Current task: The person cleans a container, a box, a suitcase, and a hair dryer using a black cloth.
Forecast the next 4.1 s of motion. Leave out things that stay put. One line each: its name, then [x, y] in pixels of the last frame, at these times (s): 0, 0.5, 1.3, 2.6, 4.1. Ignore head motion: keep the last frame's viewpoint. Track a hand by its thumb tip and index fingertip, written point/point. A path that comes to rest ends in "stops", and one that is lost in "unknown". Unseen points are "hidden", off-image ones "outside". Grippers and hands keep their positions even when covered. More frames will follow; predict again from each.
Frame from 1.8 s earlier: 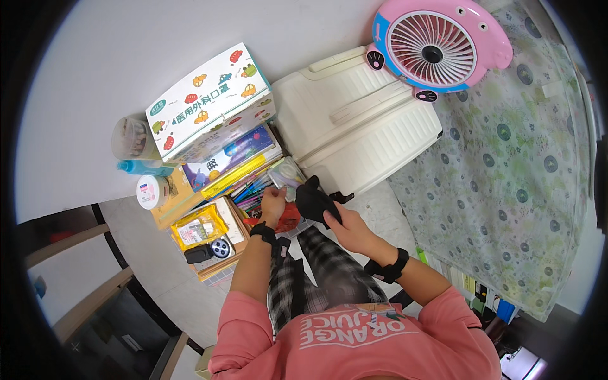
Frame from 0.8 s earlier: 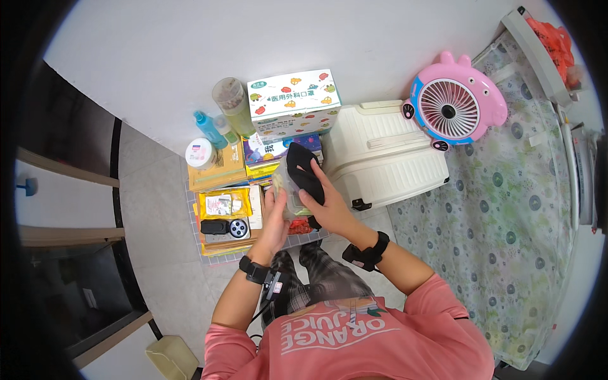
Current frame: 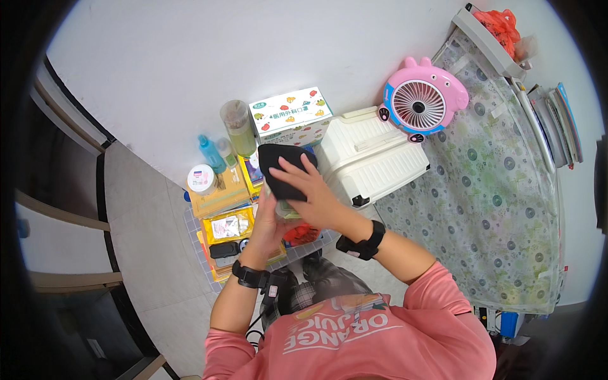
black cloth: [285, 167] [343, 170] [323, 178] [331, 161] [328, 190]
clear container with green latches: [283, 203] [271, 178] [256, 185] [303, 167] [293, 211]
left hand: [270, 190]/[280, 179] [241, 182]/[270, 175] [231, 190]/[254, 176] [262, 177]/[278, 172] [295, 208]/[288, 184]
right hand: [296, 198]/[281, 170] [353, 162]/[337, 162] [333, 177]/[325, 174] [324, 157]/[317, 152] [318, 164]/[307, 168]

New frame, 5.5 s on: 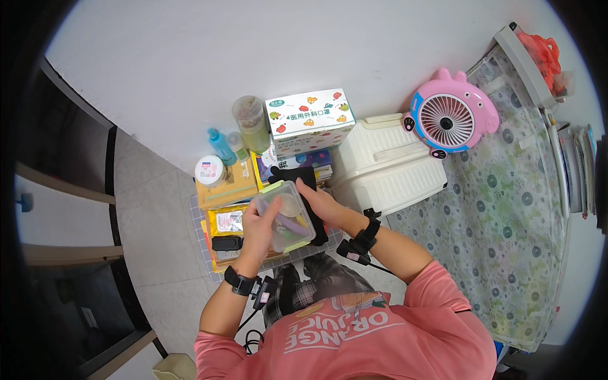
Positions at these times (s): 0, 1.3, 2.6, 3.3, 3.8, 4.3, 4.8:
black cloth: [304, 187] [302, 210] [341, 226] [339, 229] [350, 235] [362, 196] [337, 170]
clear container with green latches: [285, 216] [265, 195] [267, 168] stops
clear container with blue latches: hidden hidden [320, 208] [320, 208] [324, 209] [326, 213] [316, 195]
left hand: [277, 200]/[272, 190] [278, 195]/[245, 187] [314, 217]/[311, 217] [320, 216]/[312, 221] [316, 214]/[316, 217] [318, 222]/[310, 211] [317, 194]/[316, 183]
right hand: [298, 178]/[284, 190] [311, 191]/[294, 197] [342, 234]/[344, 233] [341, 238]/[343, 236] [354, 243]/[354, 242] [364, 207]/[362, 201] [335, 187]/[341, 164]

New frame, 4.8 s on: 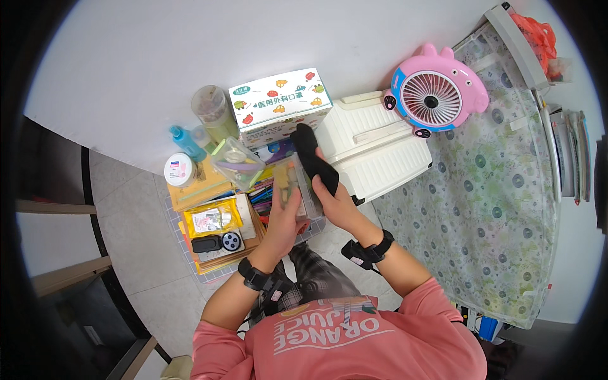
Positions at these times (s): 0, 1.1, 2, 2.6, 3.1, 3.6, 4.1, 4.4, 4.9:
black cloth: [313, 160] [318, 210] [342, 203] [320, 182] [307, 174] [307, 156] [334, 207] [326, 183] [351, 186]
clear container with blue latches: [293, 188] [285, 175] [290, 169] [278, 178] [279, 192] [293, 205] [270, 197] [307, 228] [316, 227]
left hand: [293, 189]/[291, 175] [280, 184]/[283, 171] [263, 176]/[288, 166] [263, 171]/[284, 163] [260, 179]/[282, 168] [276, 195]/[293, 184] [256, 188]/[273, 175] [300, 217]/[303, 197] [320, 224]/[315, 195]
right hand: [312, 180]/[317, 153] [350, 222]/[334, 207] [363, 188]/[345, 183] [327, 194]/[312, 177] [317, 202]/[314, 167] [319, 158]/[298, 162] [350, 201]/[338, 192] [339, 183]/[328, 182] [362, 178]/[343, 178]

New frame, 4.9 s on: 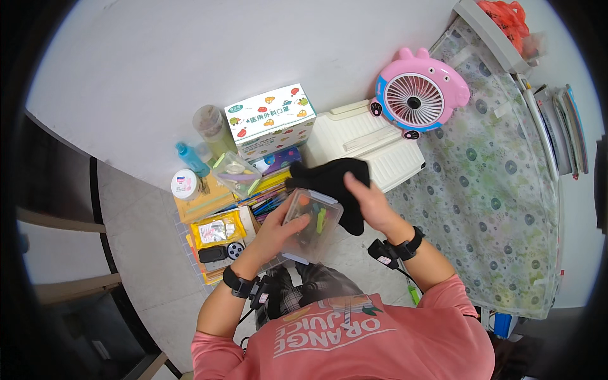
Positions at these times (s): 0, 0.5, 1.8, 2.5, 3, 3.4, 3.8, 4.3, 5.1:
black cloth: [336, 184] [344, 201] [319, 157] [347, 184] [335, 177] [331, 183] [334, 180] [349, 172] [320, 207]
clear container with blue latches: [309, 226] [290, 231] [309, 205] [295, 203] [311, 214] [287, 181] [291, 182] [293, 198] [278, 196]
left hand: [310, 220]/[307, 197] [291, 226]/[285, 213] [305, 197]/[294, 179] [294, 196]/[290, 176] [303, 205]/[297, 186] [270, 182]/[278, 173] [277, 184]/[278, 173] [269, 191]/[270, 174] [266, 179]/[265, 167]
right hand: [345, 175]/[329, 178] [358, 174]/[346, 180] [328, 164]/[305, 178] [361, 182]/[343, 178] [324, 185]/[321, 173] [337, 174]/[325, 174] [341, 169]/[328, 170] [358, 170]/[341, 163] [326, 221]/[303, 195]

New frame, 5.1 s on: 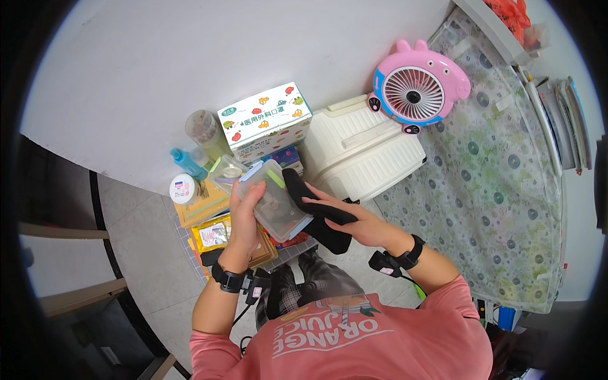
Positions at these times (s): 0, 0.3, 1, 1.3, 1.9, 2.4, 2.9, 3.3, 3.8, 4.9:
black cloth: [318, 211] [313, 186] [326, 213] [319, 189] [331, 193] [332, 189] [321, 177] [289, 196] [278, 184] [263, 170]
clear container with green latches: [228, 173] [228, 173] [228, 173] [228, 173] [228, 173] [228, 173] [228, 173] hidden hidden [240, 188]
clear container with blue latches: [275, 200] [295, 211] [263, 195] [310, 231] [305, 202] [303, 198] [287, 193] [231, 187] [218, 172] [230, 180]
left hand: [262, 184]/[261, 170] [282, 196]/[278, 179] [242, 186]/[249, 173] [309, 212]/[290, 189] [316, 233]/[281, 185] [308, 228]/[277, 181] [307, 218]/[256, 182] [262, 198]/[204, 193] [243, 167]/[203, 188] [225, 185]/[231, 181]
right hand: [325, 225]/[301, 199] [312, 194]/[295, 171] [336, 196]/[322, 195] [324, 188]/[309, 189] [331, 174]/[314, 179] [337, 174]/[319, 172] [318, 172]/[288, 177] [302, 178]/[287, 178] [273, 174]/[274, 173] [262, 179]/[258, 180]

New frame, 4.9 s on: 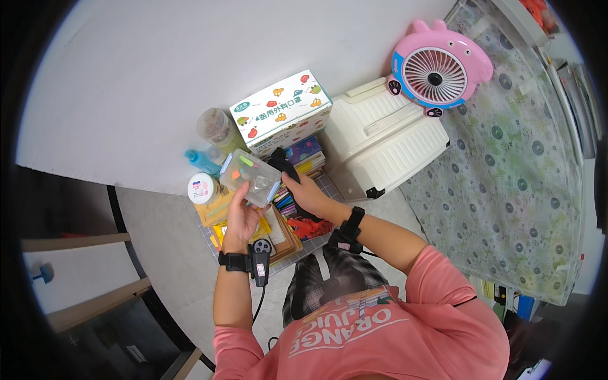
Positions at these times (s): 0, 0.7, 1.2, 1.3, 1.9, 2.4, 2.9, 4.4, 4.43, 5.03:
black cloth: [283, 164] [363, 243] [348, 214] [348, 216] [342, 218] [351, 221] [371, 131] [452, 188] [456, 176] [404, 143]
clear container with green latches: [261, 186] [351, 216] [338, 185] [337, 183] [336, 191] [334, 188] hidden hidden hidden hidden
clear container with blue latches: [250, 177] [332, 236] [319, 204] [317, 201] [323, 197] [321, 195] hidden hidden hidden hidden
left hand: [245, 183]/[250, 177] [326, 242]/[330, 227] [315, 205]/[322, 198] [313, 203]/[320, 196] [321, 199]/[319, 193] [320, 198]/[309, 200] [344, 173]/[339, 157] [355, 181]/[347, 153] [359, 182]/[352, 153] [362, 189]/[356, 155]
right hand: [283, 174]/[279, 174] [363, 240]/[362, 235] [347, 233]/[350, 212] [349, 237]/[353, 215] [341, 226]/[344, 210] [358, 231]/[357, 225] [356, 159]/[354, 128] [453, 194]/[458, 184] [450, 192]/[455, 180] [394, 157]/[401, 143]

